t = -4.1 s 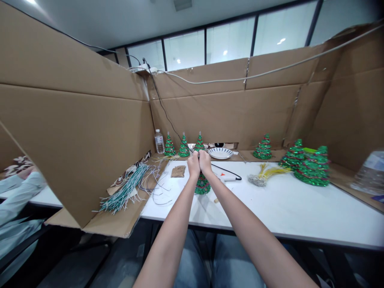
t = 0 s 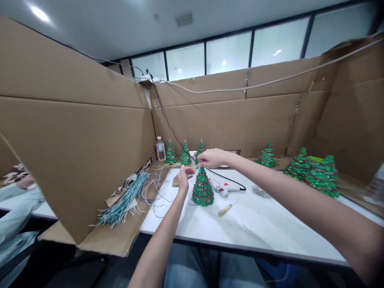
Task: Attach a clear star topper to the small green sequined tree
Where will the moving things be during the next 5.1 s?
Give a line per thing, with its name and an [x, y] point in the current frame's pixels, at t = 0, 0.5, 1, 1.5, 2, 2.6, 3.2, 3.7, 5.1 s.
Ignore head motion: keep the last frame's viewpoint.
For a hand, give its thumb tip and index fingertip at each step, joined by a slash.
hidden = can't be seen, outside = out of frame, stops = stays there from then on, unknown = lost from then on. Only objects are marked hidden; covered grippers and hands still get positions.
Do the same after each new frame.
small green sequined tree: [203, 189] [202, 183] [200, 181] [201, 180] [200, 181] [200, 180] [202, 186] stops
clear star topper: [201, 164] [201, 155] [200, 153] [200, 155] [200, 156] [199, 154] [200, 163] stops
left hand: [191, 166]/[190, 166] [182, 172]/[182, 172] [185, 172]/[184, 170] [205, 188]/[197, 172] [204, 188]/[197, 172] [204, 187]/[196, 171] [206, 195]/[199, 180] [203, 194]/[198, 181] [206, 195]/[199, 181]
right hand: [198, 165]/[202, 164] [200, 159]/[202, 158] [198, 155]/[200, 154] [198, 156]/[204, 158] [197, 157]/[201, 159] [195, 157]/[201, 157] [198, 163]/[204, 166] stops

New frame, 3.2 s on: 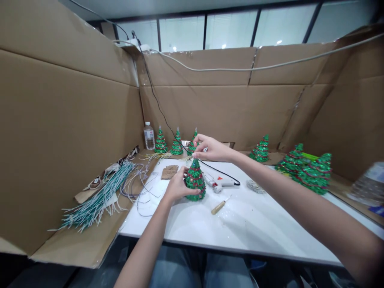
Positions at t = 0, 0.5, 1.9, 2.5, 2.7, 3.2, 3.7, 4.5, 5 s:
clear star topper: [196, 155] [195, 155] [195, 156] [195, 157] [195, 157] [195, 156] [195, 156] [195, 155] [196, 141]
right hand: [193, 156]/[199, 159] [193, 155]/[200, 158] [194, 155]/[200, 158] [194, 157]/[200, 158] [193, 156]/[200, 159] [194, 154]/[199, 158] [192, 155]/[202, 157] [195, 155]/[200, 158] [195, 139]/[201, 144]

